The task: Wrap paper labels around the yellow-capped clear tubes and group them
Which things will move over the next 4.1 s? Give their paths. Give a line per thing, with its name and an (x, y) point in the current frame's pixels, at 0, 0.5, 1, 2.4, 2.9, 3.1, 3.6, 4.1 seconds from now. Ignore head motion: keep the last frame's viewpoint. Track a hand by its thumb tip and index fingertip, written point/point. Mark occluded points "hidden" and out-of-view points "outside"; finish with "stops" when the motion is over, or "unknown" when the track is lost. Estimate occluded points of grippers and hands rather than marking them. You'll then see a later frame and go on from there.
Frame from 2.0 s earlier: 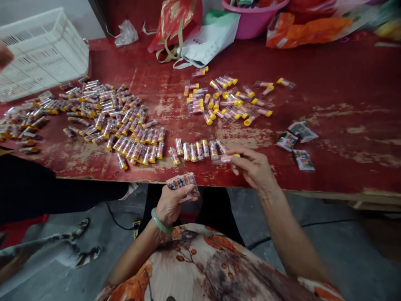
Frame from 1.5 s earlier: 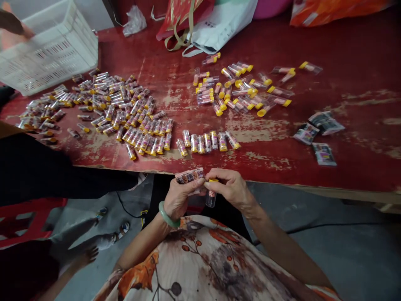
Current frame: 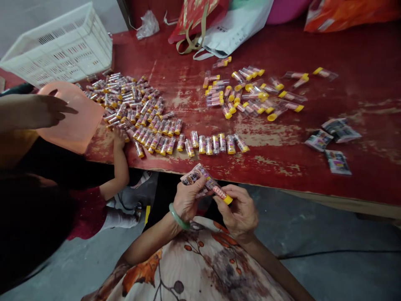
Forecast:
stack of printed labels: (194, 176) (186, 185) (180, 188) (188, 188) (190, 189) (190, 187) stops
yellow-capped clear tube: (220, 192) (197, 198) (193, 188) (202, 188) (203, 188) stops
left hand: (207, 176)/(202, 177) (199, 184)/(200, 182) (201, 190)/(199, 189) (208, 190)/(206, 190) (213, 195)/(207, 192) (213, 194)/(207, 191) (205, 183)/(205, 185) (208, 185)/(207, 182)
right hand: (215, 198)/(224, 193) (212, 201)/(210, 194) (208, 198)/(206, 195) (214, 198)/(213, 204) (215, 198)/(213, 206) (214, 197)/(213, 207) (214, 196)/(214, 200) (216, 197)/(214, 191)

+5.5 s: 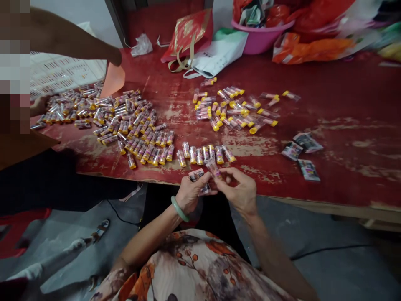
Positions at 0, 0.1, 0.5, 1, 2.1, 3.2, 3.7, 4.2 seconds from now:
stack of printed labels: (197, 177) (195, 176) (181, 174) (186, 182) (186, 185) (182, 185) stops
yellow-capped clear tube: (214, 169) (227, 155) (228, 150) stops
yellow-capped clear tube: (256, 127) (256, 127) (256, 127) (258, 126) (213, 203) (215, 203) (208, 203) (209, 204)
left hand: (213, 173)/(211, 176) (209, 170)/(209, 174) (193, 168)/(191, 170) (196, 180)/(195, 179) (200, 190)/(197, 187) (195, 183)/(189, 182) stops
right hand: (216, 176)/(218, 172) (228, 160)/(230, 158) (229, 152)/(229, 152) (255, 128)/(255, 128) (202, 193)/(204, 196) (212, 206)/(218, 199) (204, 204)/(211, 200) (206, 208)/(203, 206)

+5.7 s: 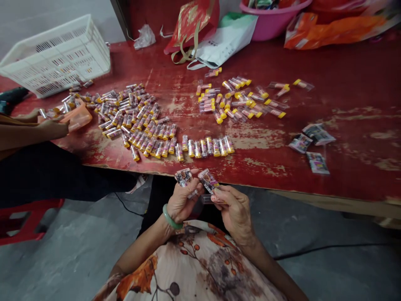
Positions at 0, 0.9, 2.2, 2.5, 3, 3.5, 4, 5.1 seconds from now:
stack of printed labels: (184, 176) (189, 179) (194, 179) (199, 184) (203, 190) (203, 190) (206, 193) (204, 190)
yellow-capped clear tube: (211, 199) (232, 201) (219, 197) (221, 199) (223, 198) (223, 196) (226, 199) (223, 191)
left hand: (199, 181)/(197, 172) (204, 177)/(198, 182) (214, 186)/(205, 186) (219, 191)/(213, 195) (225, 200)/(216, 203) (224, 199)/(216, 201) (227, 203)/(222, 203) (226, 196)/(219, 199)
right hand: (215, 190)/(214, 191) (229, 201)/(231, 197) (224, 213)/(221, 198) (223, 211)/(225, 203) (230, 208)/(229, 203) (227, 213)/(224, 205) (232, 210)/(231, 205) (231, 204)/(229, 202)

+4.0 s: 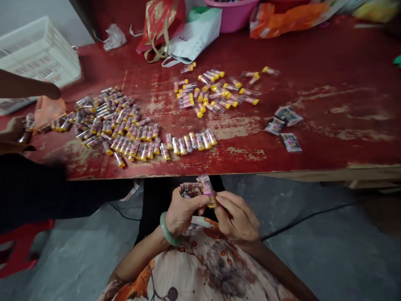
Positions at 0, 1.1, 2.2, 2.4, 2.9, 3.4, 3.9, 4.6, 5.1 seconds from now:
stack of printed labels: (190, 190) (189, 186) (181, 173) (185, 166) (179, 158) (174, 170) (174, 171) (174, 174) (172, 172)
yellow-capped clear tube: (208, 191) (206, 186) (196, 172) (199, 166) (212, 133) (209, 136) stops
yellow-capped clear tube: hidden (214, 108) (214, 108) (214, 108) (214, 108) (207, 107) (224, 112) (220, 179) (209, 175)
left hand: (210, 195)/(207, 196) (209, 188)/(204, 193) (200, 174)/(195, 177) (201, 166)/(200, 167) (196, 156)/(192, 156) (184, 168)/(187, 168) (187, 173)/(186, 172) (189, 175)/(190, 179) (185, 172)/(184, 176)
right hand: (217, 201)/(214, 196) (216, 196)/(213, 194) (204, 187)/(206, 172) (199, 174)/(201, 165) (210, 140)/(212, 136) (211, 107)/(207, 106) (224, 107)/(216, 115) (207, 169)/(210, 172) (197, 176)/(200, 177)

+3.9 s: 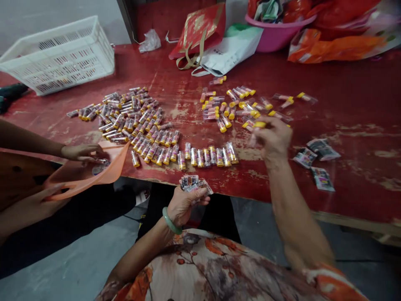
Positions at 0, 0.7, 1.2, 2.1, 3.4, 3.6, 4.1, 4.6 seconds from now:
stack of printed labels: (193, 184) (194, 188) (191, 184) (203, 196) (196, 191) (195, 191) (202, 198) (198, 196)
yellow-capped clear tube: (256, 132) (248, 206) (234, 198) (237, 222) (241, 210) (244, 211) (244, 191) (249, 203)
left hand: (209, 189)/(205, 187) (211, 193)/(209, 196) (206, 188)/(202, 190) (221, 207)/(212, 202) (215, 200)/(207, 189) (214, 197)/(206, 189) (223, 214)/(213, 201) (217, 204)/(210, 194)
right hand: (258, 127)/(245, 133) (231, 191)/(233, 194) (218, 195)/(221, 196) (218, 205)/(220, 211) (237, 189)/(227, 192) (242, 202)/(234, 192) (241, 189)/(244, 182) (247, 197)/(243, 189)

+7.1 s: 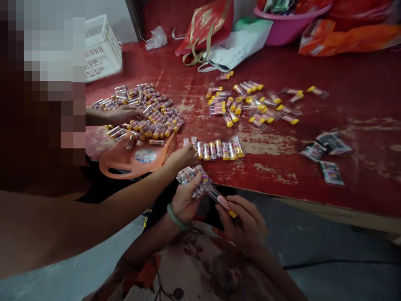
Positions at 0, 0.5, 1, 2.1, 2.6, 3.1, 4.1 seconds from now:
stack of printed labels: (189, 176) (198, 181) (201, 184) (205, 186) (207, 188) (214, 192) (218, 195)
yellow-capped clear tube: (223, 203) (234, 211) (237, 211) (242, 217) (241, 212) (235, 207) (237, 204)
left hand: (203, 173)/(200, 172) (214, 179)/(208, 178) (220, 185)/(211, 183) (223, 186)/(215, 184) (228, 192)/(217, 187) (237, 202)/(228, 194) (243, 208)/(231, 202)
right hand: (220, 205)/(227, 204) (230, 214)/(237, 214) (233, 213)/(242, 213) (237, 218)/(247, 220) (234, 212)/(246, 213) (238, 219)/(244, 210) (244, 214)/(244, 214)

